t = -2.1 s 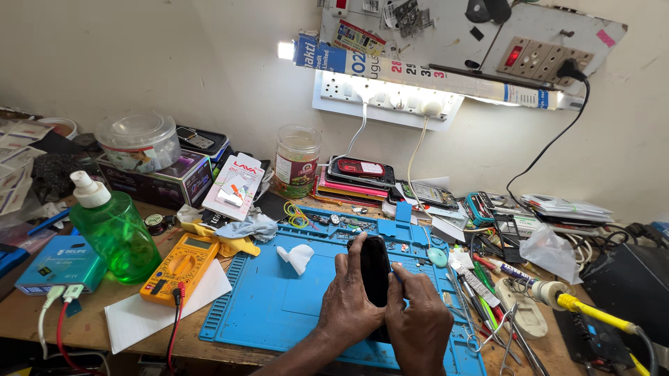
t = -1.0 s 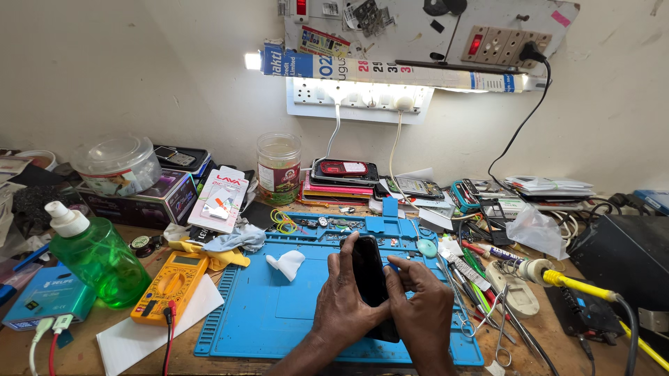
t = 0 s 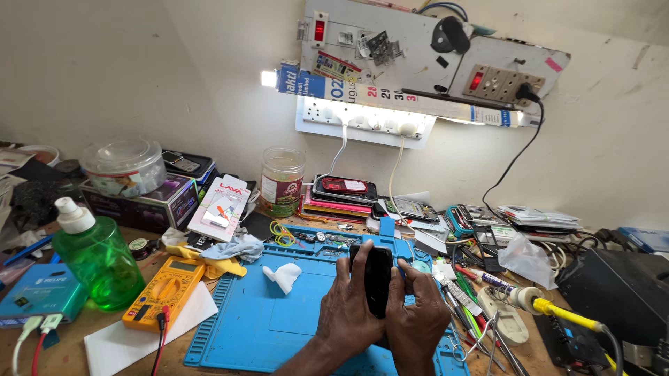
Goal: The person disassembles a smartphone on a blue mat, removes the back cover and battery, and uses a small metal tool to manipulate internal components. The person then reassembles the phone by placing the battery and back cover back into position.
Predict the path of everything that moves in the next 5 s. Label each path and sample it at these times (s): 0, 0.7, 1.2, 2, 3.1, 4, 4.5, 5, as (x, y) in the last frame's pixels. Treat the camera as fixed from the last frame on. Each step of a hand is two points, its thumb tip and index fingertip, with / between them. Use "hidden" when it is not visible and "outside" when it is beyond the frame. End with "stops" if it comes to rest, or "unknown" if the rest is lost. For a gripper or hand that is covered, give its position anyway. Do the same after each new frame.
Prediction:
black smartphone: (378, 289) (384, 282) (387, 282) (385, 286) (349, 290) (337, 275) (320, 274) (319, 279)
dark phone back cover: hidden hidden hidden hidden (363, 284) (394, 277) (388, 273) (388, 273)
blue plastic pry pick: (400, 273) (416, 271) (423, 268) hidden (417, 306) hidden hidden hidden
left hand: (391, 304)/(364, 239) (399, 306)/(381, 240) (397, 310)/(388, 240) (396, 317)/(389, 248) (354, 302)/(348, 248) (331, 258)/(345, 256) (293, 250)/(331, 250) (294, 259)/(331, 259)
right hand: (395, 272)/(400, 263) (407, 273)/(416, 267) (416, 271)/(423, 264) (413, 267)/(419, 261) (355, 320)/(368, 286) (421, 272)/(419, 257) (353, 332)/(350, 317) (365, 327)/(358, 320)

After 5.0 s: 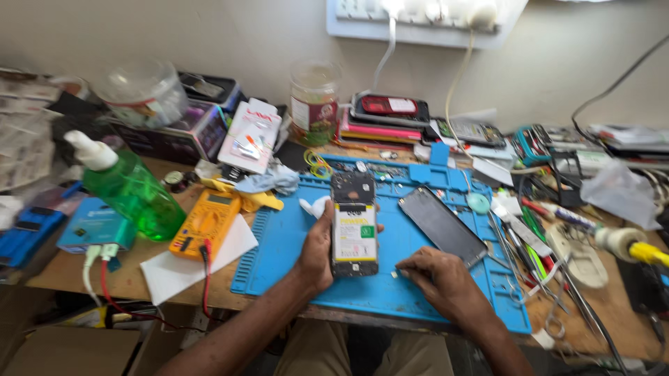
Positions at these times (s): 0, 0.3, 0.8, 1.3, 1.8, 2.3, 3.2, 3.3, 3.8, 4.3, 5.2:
black smartphone: (354, 225) (354, 223) (351, 221) (385, 239) (373, 246) (371, 240) (367, 232) (369, 228) (370, 224) (373, 221) (369, 248)
crumpled white tissue: (313, 207) (313, 207) (313, 207) (313, 207) (299, 196) (291, 197) stops
left hand: (326, 203)/(368, 203) (327, 199)/(367, 198) (323, 198)/(364, 196) (375, 236)/(369, 200) (286, 210)/(303, 193) (323, 225)/(327, 192) (329, 206)/(330, 193) (330, 213)/(327, 192) (339, 198)/(332, 179) (333, 205)/(339, 176) (312, 247)/(314, 240)
right hand: (406, 274)/(398, 266) (396, 276)/(394, 269) (398, 272)/(397, 266) (392, 284)/(406, 235) (399, 281)/(395, 233) (396, 270)/(392, 224) (412, 222)/(399, 224) (414, 219)/(400, 224) (418, 218)/(391, 232) (430, 227)/(399, 228) (398, 286)/(392, 229)

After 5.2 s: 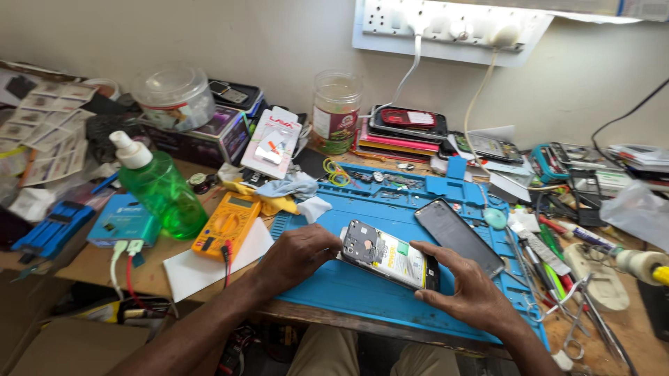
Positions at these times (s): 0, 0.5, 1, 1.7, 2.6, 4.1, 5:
black smartphone: (389, 258) (389, 260) (383, 258) (441, 259) (441, 259) (390, 255) (392, 257)
left hand: (335, 254)/(338, 246) (336, 271)/(352, 218) (339, 271)/(346, 218) (348, 276)/(344, 233) (337, 276)/(333, 230) (350, 272)/(352, 215) (379, 219)/(381, 178)
right hand: (418, 298)/(413, 240) (415, 296)/(411, 246) (414, 289)/(405, 235) (604, 369)/(641, 344) (595, 319)/(605, 305) (383, 219)/(397, 187) (381, 212)/(379, 186)

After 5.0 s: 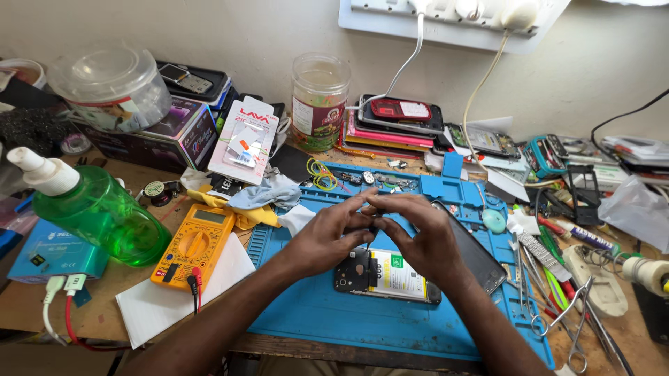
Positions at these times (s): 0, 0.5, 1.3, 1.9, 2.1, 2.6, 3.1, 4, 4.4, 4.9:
dark phone back cover: (471, 252) (471, 252) (471, 252) (471, 252) (471, 252) (471, 252) (471, 252) (463, 255) (459, 227) (399, 190)
small black screwdriver: (374, 223) (380, 222) (381, 220) (379, 221) (383, 218) (397, 208) (552, 212) (536, 302) (544, 285) (478, 248)
left hand: (373, 237)/(373, 186) (371, 227)/(380, 192) (378, 238)/(382, 194) (378, 244)/(378, 207) (365, 237)/(373, 218) (367, 244)/(367, 236) (438, 246)/(442, 250) (426, 218)/(432, 211) (410, 193)/(424, 188) (348, 167)/(357, 155)
right hand: (375, 229)/(372, 200) (374, 233)/(381, 204) (376, 239)/(383, 194) (369, 244)/(377, 193) (380, 237)/(387, 183) (390, 223)/(416, 165) (537, 218)/(616, 178) (557, 284)/(561, 262) (548, 274)/(548, 255) (464, 252)/(464, 243)

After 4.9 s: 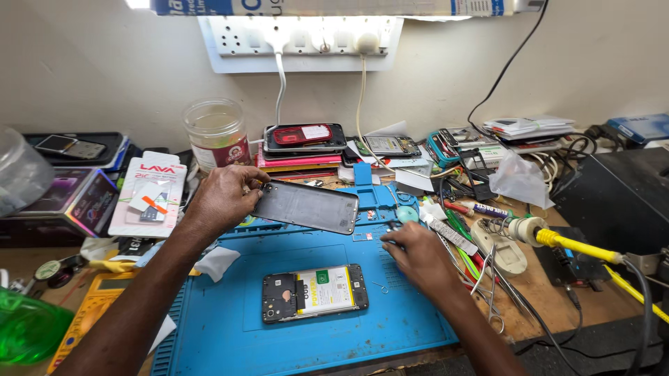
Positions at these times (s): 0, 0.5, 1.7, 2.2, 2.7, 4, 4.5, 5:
black smartphone: (315, 292) (315, 292) (315, 292) (309, 300) (304, 303) stops
dark phone back cover: (304, 206) (312, 231) (356, 248) stops
small black screwdriver: (395, 239) hidden (410, 261) (399, 267) (293, 252) (268, 255) (267, 255) (261, 262)
SIM tray with red and white card: (363, 237) (392, 224) (355, 247) stops
left hand: (256, 194)/(264, 180) (269, 212)/(275, 194) (318, 245)/(317, 230) (282, 337)/(281, 277) (270, 337)/(256, 264) (280, 278)/(274, 236) (273, 274)/(273, 236) (272, 279)/(266, 249)
right hand: (384, 247)/(383, 238) (393, 219)/(396, 215) (406, 243)/(396, 212) (393, 268)/(382, 246) (289, 266)/(292, 228) (264, 265)/(248, 226) (263, 277)/(249, 235) (264, 274)/(248, 237)

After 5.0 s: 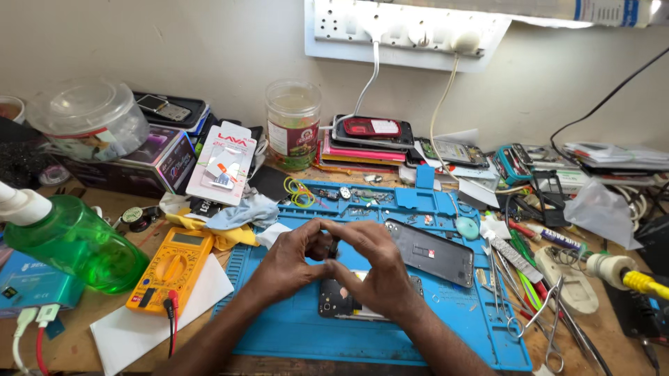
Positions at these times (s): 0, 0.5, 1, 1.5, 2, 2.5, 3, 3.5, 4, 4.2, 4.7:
black smartphone: (366, 297) (366, 297) (366, 297) (366, 297) (366, 297) (366, 297) (366, 297) (366, 297) (378, 288) (364, 284) (366, 284)
small black screwdriver: (330, 249) (336, 251) (333, 258) (330, 251) (337, 240) (338, 241) (364, 228) (475, 211) (377, 268) (368, 271) (372, 275)
left hand: (335, 267)/(333, 237) (315, 246)/(304, 185) (349, 111)/(339, 48) (311, 120)/(304, 89) (333, 264)/(340, 247) (338, 265)/(332, 243) (335, 271)/(341, 258) (400, 259)/(410, 255) (341, 321)/(345, 256) (327, 308)/(329, 252) (330, 307)/(331, 251)
right hand: (334, 261)/(329, 222) (331, 261)/(328, 226) (329, 264)/(324, 231) (330, 266)/(325, 224) (331, 261)/(330, 215) (331, 263)/(332, 213) (358, 243)/(375, 190) (456, 222)/(512, 177) (371, 280)/(387, 238) (361, 284)/(376, 244) (363, 288)/(378, 250)

